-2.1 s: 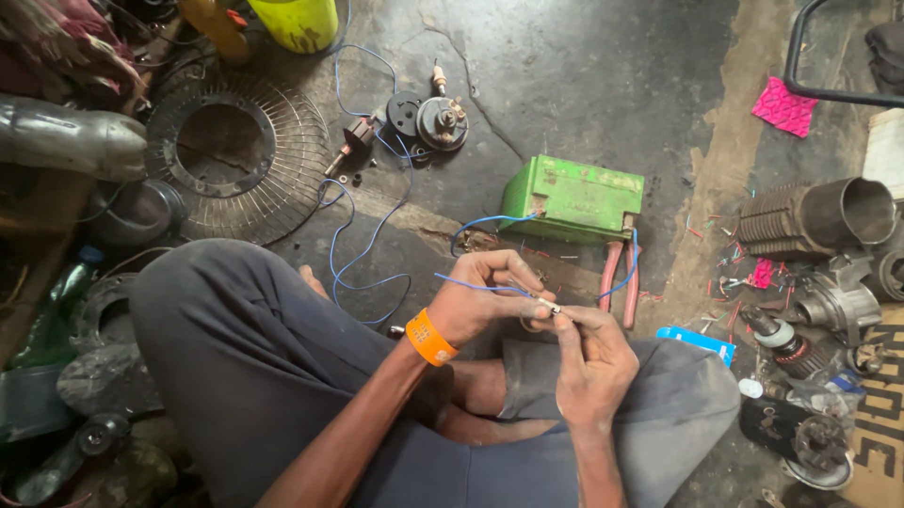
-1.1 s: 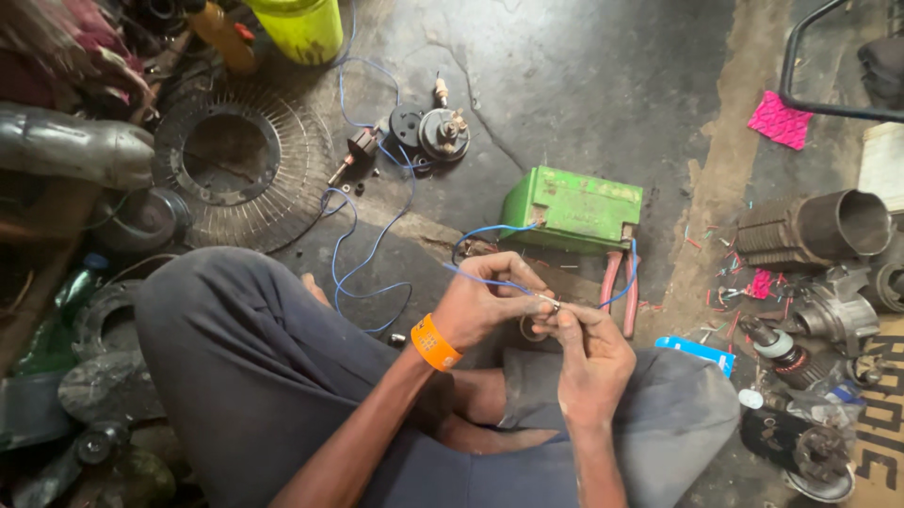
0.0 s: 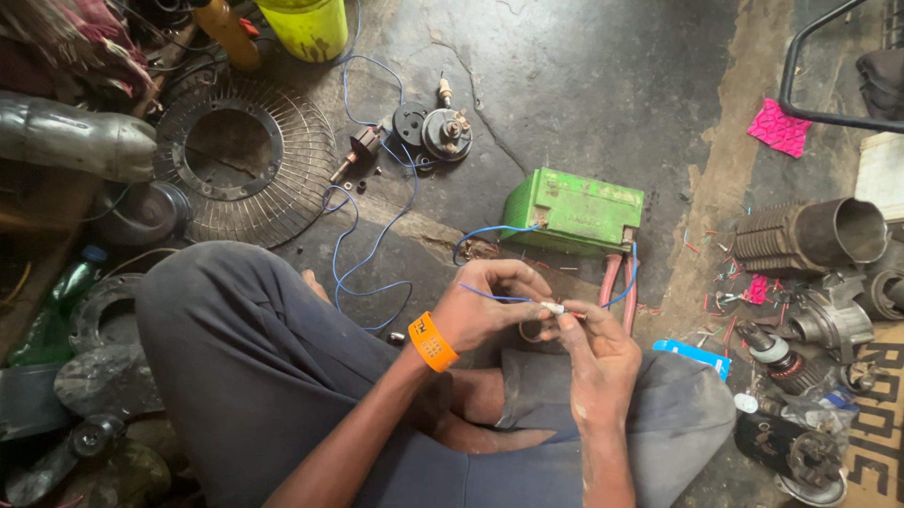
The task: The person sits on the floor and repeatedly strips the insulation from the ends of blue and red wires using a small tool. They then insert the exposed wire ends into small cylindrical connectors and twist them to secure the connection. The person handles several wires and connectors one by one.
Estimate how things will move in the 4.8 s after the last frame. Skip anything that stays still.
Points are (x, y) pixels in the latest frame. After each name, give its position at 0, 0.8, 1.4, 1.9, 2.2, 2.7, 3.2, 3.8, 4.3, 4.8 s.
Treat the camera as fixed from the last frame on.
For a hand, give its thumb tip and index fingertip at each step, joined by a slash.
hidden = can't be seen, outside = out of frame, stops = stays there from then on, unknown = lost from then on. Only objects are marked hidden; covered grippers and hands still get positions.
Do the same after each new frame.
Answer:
short blue wire with red tip: (514, 299) (536, 316) (549, 321) (598, 292) (547, 323) (554, 318) (558, 320) (553, 322) (551, 319) (557, 329)
small cylindrical metal connector with black lead: (548, 306) (540, 315) (534, 322) hidden hidden hidden hidden hidden hidden hidden
left hand: (544, 313)/(544, 296) (540, 327)/(542, 307) (539, 329)/(529, 313) (490, 308)/(496, 300) (482, 299)/(486, 294) (549, 322)/(542, 311) (550, 326)/(544, 320) (549, 327)/(545, 318) (543, 324)/(540, 318) (548, 335)/(543, 330)
right hand: (564, 319)/(563, 304) (548, 323)/(546, 309) (570, 317)/(560, 314) (666, 313)/(659, 302) (611, 310)/(611, 294) (579, 316)/(579, 300) (580, 319)/(578, 307) (576, 324)/(575, 310) (561, 326)/(558, 317) (570, 337)/(568, 327)

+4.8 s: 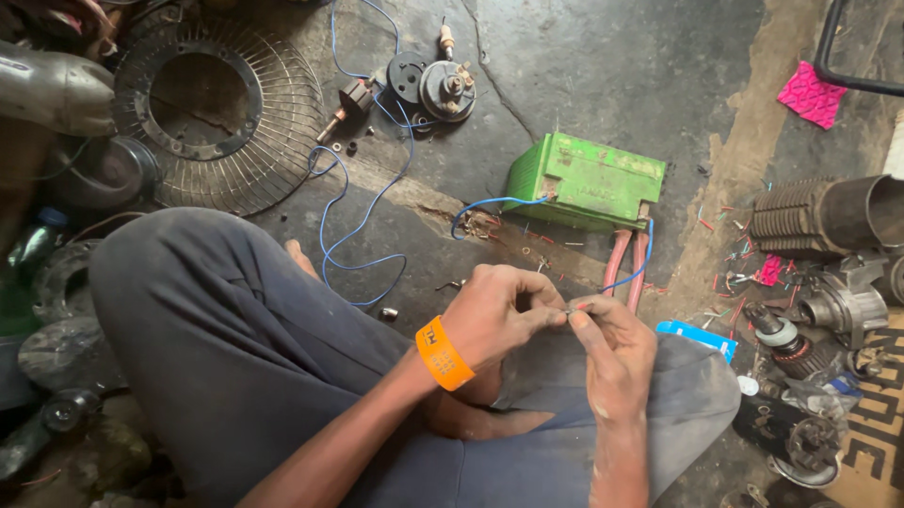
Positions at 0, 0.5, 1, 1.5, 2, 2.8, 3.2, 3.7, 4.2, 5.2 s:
short blue wire with red tip: (566, 310) (582, 344) (578, 353) (572, 346) (566, 344) (562, 338) (558, 345) (541, 348) (542, 344) hidden
left hand: (558, 318)/(552, 311) (572, 349)/(569, 338) (568, 354)/(565, 344) (560, 346)/(561, 336) (554, 343)/(555, 336) (551, 344)/(539, 338) (555, 351)/(543, 340) (555, 347)/(548, 336) (555, 340)/(552, 331) unknown
right hand: (578, 318)/(576, 307) (600, 354)/(597, 337) (602, 368)/(594, 355) (596, 358)/(594, 344) (579, 354)/(585, 337) (567, 349)/(574, 333) (568, 351)/(575, 341) (573, 353)/(578, 337) (575, 344)/(580, 336) unknown

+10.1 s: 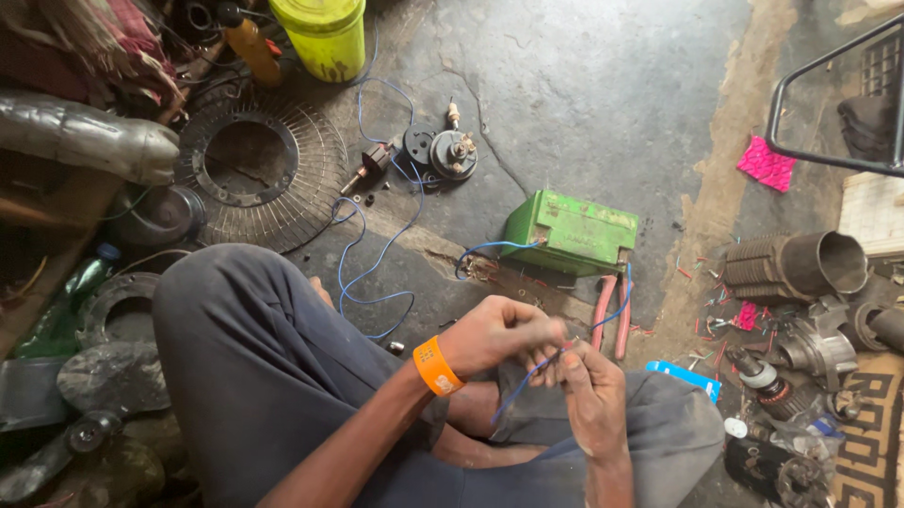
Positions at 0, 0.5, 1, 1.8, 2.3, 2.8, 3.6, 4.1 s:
short blue wire with red tip: (530, 375) (525, 382) (521, 380) (510, 370) (530, 348) (539, 348) (450, 252) (523, 309)
small flat metal blade: hidden (562, 362) (564, 363) (563, 358) (562, 353) (569, 357) (688, 361) hidden
left hand: (554, 334)/(557, 349) (555, 362)/(554, 358) (544, 368)/(565, 355) (554, 342)/(556, 348) (551, 335)/(554, 341) (561, 337)/(559, 353) (464, 246)/(466, 255) (525, 319)/(522, 311)
right hand: (571, 355)/(556, 375) (578, 364)/(563, 385) (588, 370)/(572, 387) (581, 364)/(565, 373) (575, 362)/(567, 386) (593, 370)/(584, 395) (696, 366)/(677, 382) (647, 343)/(654, 338)

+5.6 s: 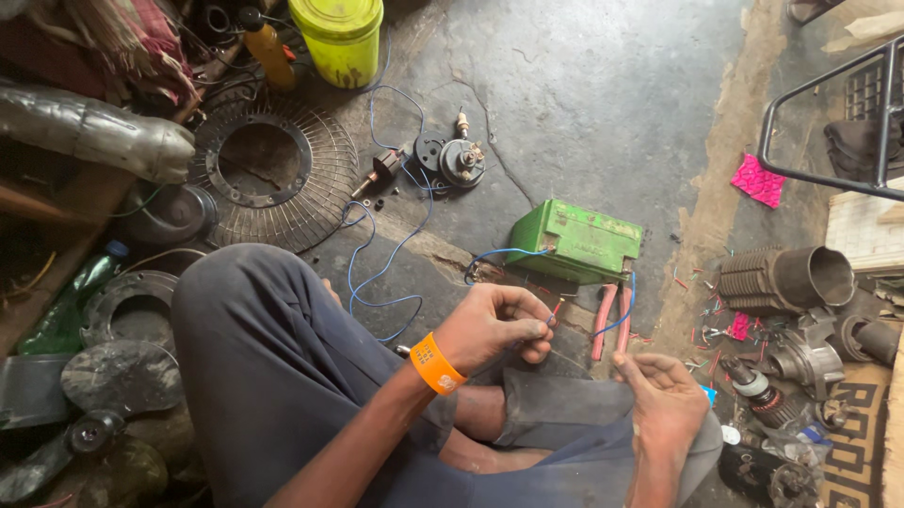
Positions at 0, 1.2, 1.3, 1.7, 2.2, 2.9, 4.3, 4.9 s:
short blue wire with red tip: (549, 320) (558, 356) (559, 359) (582, 325) (581, 356) (582, 348) (597, 351) (596, 364)
small cylindrical metal connector with black lead: (473, 326) (473, 326) hidden hidden hidden (521, 329) (539, 349) (540, 354)
left hand: (543, 327)/(548, 325) (551, 361)/(548, 369) (545, 357)/(540, 360) (490, 312)/(488, 304) (490, 324)/(485, 316) (522, 334)/(518, 325) (531, 359)/(536, 349) (537, 367)/(547, 353)
right hand: (627, 362)/(639, 357) (565, 362)/(562, 354) (575, 362)/(570, 357) (625, 351)/(623, 343) (615, 344)/(609, 339) (622, 352)/(623, 341) (578, 356)/(585, 343) (581, 366)/(590, 353)

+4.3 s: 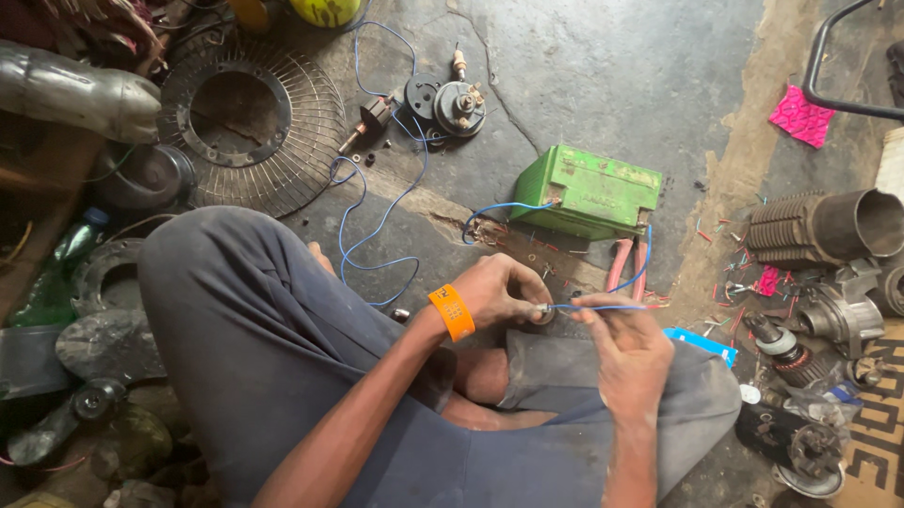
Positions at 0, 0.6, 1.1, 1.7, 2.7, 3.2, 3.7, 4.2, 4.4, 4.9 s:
short blue wire with red tip: (607, 308) (606, 322) (612, 334) (600, 330) (587, 290) (581, 272) (577, 275) (581, 266) (598, 257) (630, 266)
small cylindrical metal connector with black lead: (544, 308) (544, 313) (543, 313) (544, 312) (533, 256) (533, 271) (536, 272) (535, 277) stops
left hand: (537, 318)/(543, 307) (543, 326)/(554, 311) (542, 326)/(551, 312) (541, 325)/(553, 311) (529, 264)/(537, 249) (538, 276)/(537, 263) (540, 276)/(537, 264) (540, 280)/(541, 269) stops
right hand: (588, 314)/(595, 300) (590, 324)/(600, 310) (589, 331)/(602, 322) (577, 330)/(586, 318) (520, 289)/(521, 281) (550, 277)/(552, 262) (548, 282)/(551, 265) (552, 283)/(553, 272) (583, 270)/(573, 259) (617, 269)/(610, 251)

